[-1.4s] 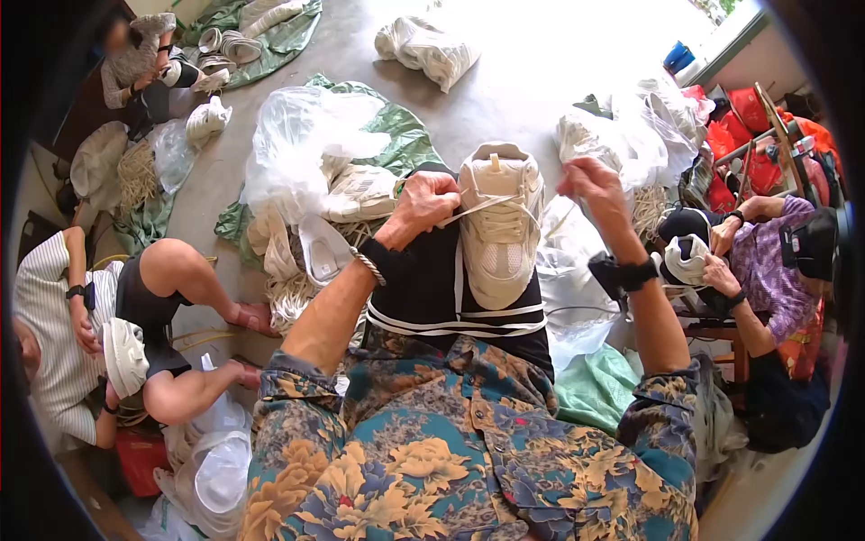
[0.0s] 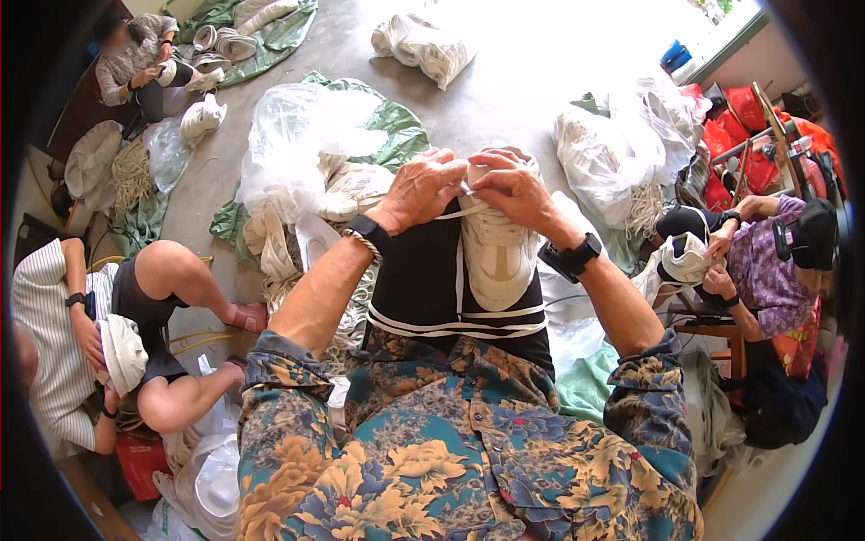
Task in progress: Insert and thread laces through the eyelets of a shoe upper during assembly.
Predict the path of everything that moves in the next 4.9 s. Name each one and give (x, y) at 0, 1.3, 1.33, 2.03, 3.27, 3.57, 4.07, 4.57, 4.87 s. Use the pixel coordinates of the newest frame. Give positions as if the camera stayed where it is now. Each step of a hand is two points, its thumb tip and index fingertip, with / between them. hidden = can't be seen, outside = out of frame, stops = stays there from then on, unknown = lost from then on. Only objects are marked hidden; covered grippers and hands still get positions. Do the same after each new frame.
flat cream shoelace: (476, 208) (513, 211) stops
left hand: (456, 186)/(457, 178) (505, 187)/(511, 182) (506, 186)/(512, 181) (504, 190)/(517, 184) (507, 197)/(518, 180) (508, 195)/(519, 186) (509, 188)/(509, 195) (503, 194)/(506, 187) (507, 193)/(508, 186)
right hand: (480, 195)/(474, 189) (530, 185)/(532, 185) (530, 185)/(532, 186) (526, 194)/(528, 192) (526, 192)/(527, 189) (529, 189)/(530, 188) (529, 192)/(525, 190) (527, 187)/(524, 186) (528, 189)/(524, 193)

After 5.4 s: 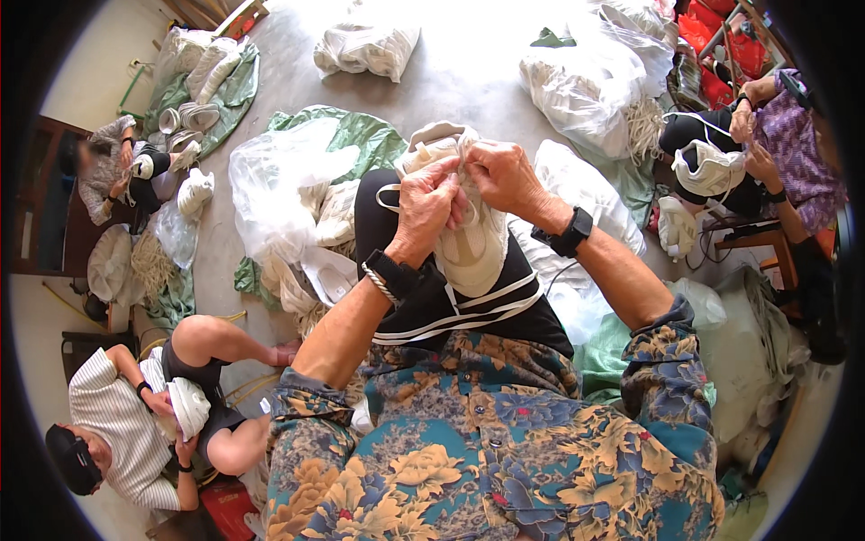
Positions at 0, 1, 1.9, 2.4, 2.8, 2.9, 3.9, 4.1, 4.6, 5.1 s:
flat cream shoelace: (470, 206) (481, 189) (492, 200) (492, 202) (488, 202) (489, 202) (482, 213) stops
left hand: (458, 175)/(460, 160) (469, 187)/(477, 174) (483, 205)/(486, 186) (479, 208)/(491, 171) (478, 202)/(484, 166) (478, 202)/(482, 167) (472, 200)/(477, 165) (472, 197)/(477, 172) (469, 200)/(474, 172) (466, 201)/(476, 176)
right hand: (474, 163)/(479, 164) (499, 172)/(493, 163) (510, 189)/(507, 181) (507, 181)/(500, 175) (495, 175)/(493, 155) (497, 172)/(496, 157) (486, 179)/(495, 183) (490, 180)/(495, 185) (484, 182)/(484, 192) (486, 180)/(492, 183)

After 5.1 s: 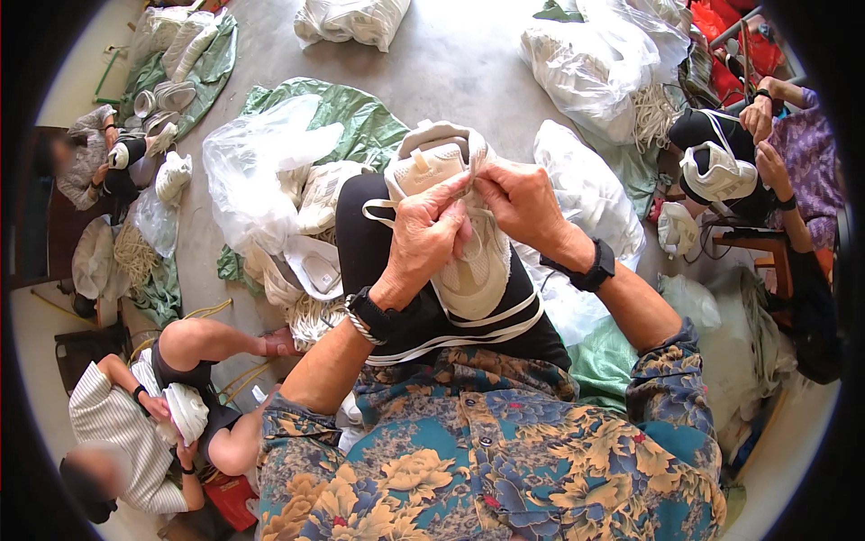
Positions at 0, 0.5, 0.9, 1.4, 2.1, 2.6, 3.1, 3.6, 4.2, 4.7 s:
flat cream shoelace: (476, 214) (477, 214) (471, 214) (420, 198) (439, 188) (440, 177) (439, 190) (423, 203) stops
left hand: (460, 205)/(471, 175) (458, 203)/(471, 169) (457, 172)/(457, 168) (287, 227)/(288, 233) (290, 203)/(296, 205) (327, 191)/(324, 176) (398, 193)/(404, 198) (393, 189)/(398, 193) (399, 196)/(402, 208) (400, 189)/(398, 198)
right hand: (482, 181)/(488, 183) (484, 177)/(483, 171) (482, 182)/(481, 175) (456, 165)/(452, 158) (546, 70)/(524, 80) (607, 57)/(589, 57) (452, 133)/(448, 127) (417, 172)/(415, 166) (418, 176)/(417, 168) (413, 178)/(414, 171)

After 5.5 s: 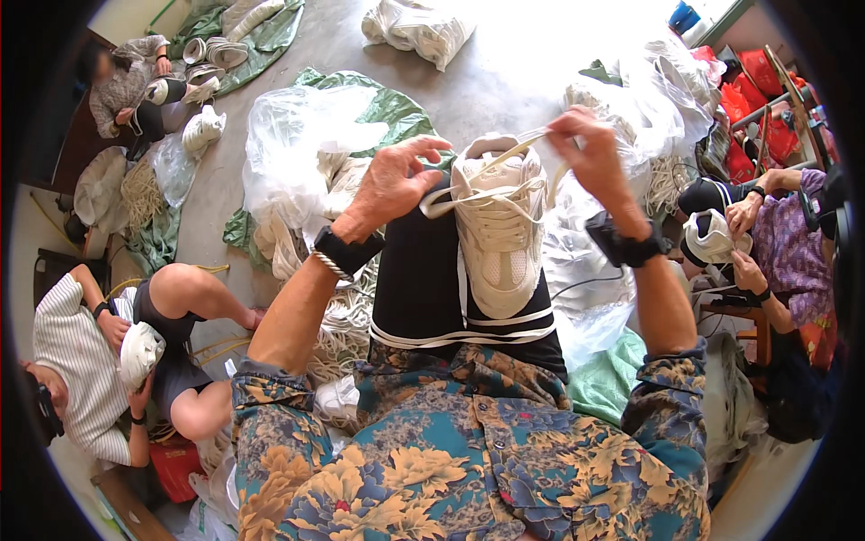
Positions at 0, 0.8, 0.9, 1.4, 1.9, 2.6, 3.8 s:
flat cream shoelace: (493, 193) (511, 204) (508, 207) (507, 207) (509, 209) (506, 201) (496, 190)
left hand: (438, 174)/(449, 154) (499, 166)/(501, 165) (497, 169)/(499, 169) (500, 171)/(500, 167) (500, 176)/(503, 175) (475, 169)/(473, 166) (459, 204)/(455, 185)
right hand: (547, 136)/(546, 136) (615, 173)/(604, 176) (573, 177)/(563, 180) (531, 184)/(532, 186) (528, 181)/(534, 184) (537, 178)/(523, 167) (534, 188)/(529, 179)

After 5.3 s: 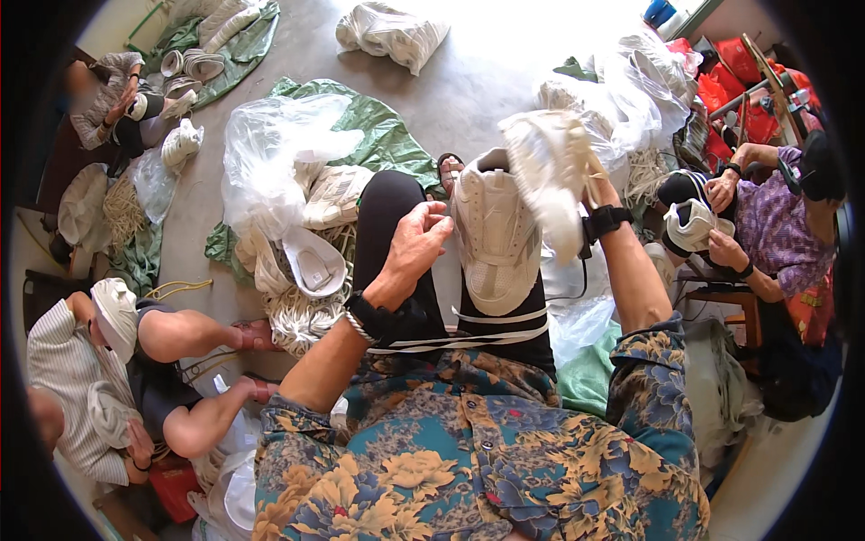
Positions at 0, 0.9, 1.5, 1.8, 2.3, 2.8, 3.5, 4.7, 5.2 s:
cream sneaker upper: (550, 179) (538, 190) (516, 256) (514, 261) hidden hidden hidden hidden hidden
cream sneaker upper: (496, 233) (372, 98) (485, 193) (485, 200) (503, 218) (494, 230) (478, 213) stops
flat cream shoelace: (557, 162) (568, 181) hidden hidden hidden hidden hidden hidden hidden
flat cream shoelace: hidden hidden hidden hidden hidden hidden (464, 274) (477, 268) (483, 255)
left hand: (450, 216)/(447, 211) (317, 108)/(350, 102) (451, 132)/(450, 133) (459, 135)/(438, 141) (496, 151)/(446, 148) (488, 274)/(457, 238) (456, 271)/(456, 278) (483, 254)/(481, 272) (493, 250)/(492, 276)
right hand: (561, 152)/(548, 138) (591, 153)/(580, 137) (508, 143)/(495, 141) (523, 155)/(510, 149) (502, 130)/(496, 118) (483, 159)/(482, 142) (506, 264)/(498, 266) (507, 251)/(497, 247) (513, 243)/(500, 224)

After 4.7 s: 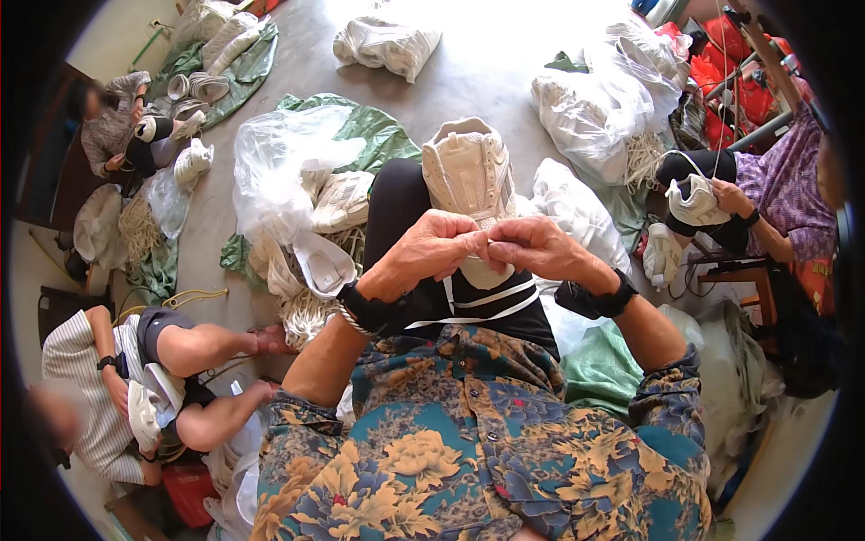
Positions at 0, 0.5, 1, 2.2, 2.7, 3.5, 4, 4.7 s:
flat cream shoelace: (476, 253) (482, 240) (480, 246) (478, 215) (478, 215) (475, 219) (469, 219) (476, 213)
left hand: (480, 238)/(479, 257) (490, 233)/(491, 260) (490, 234)/(491, 250) (464, 208)/(459, 223) (467, 207)/(461, 221) (467, 210)/(464, 224) (461, 218)/(458, 226) (420, 222)/(424, 213)
right hand: (506, 235)/(496, 233) (511, 227)/(498, 210) (509, 230)/(501, 215) (501, 210)/(501, 205) (495, 204)/(498, 204) (492, 204)/(496, 206) (481, 200)/(478, 196) (521, 195)/(516, 189)

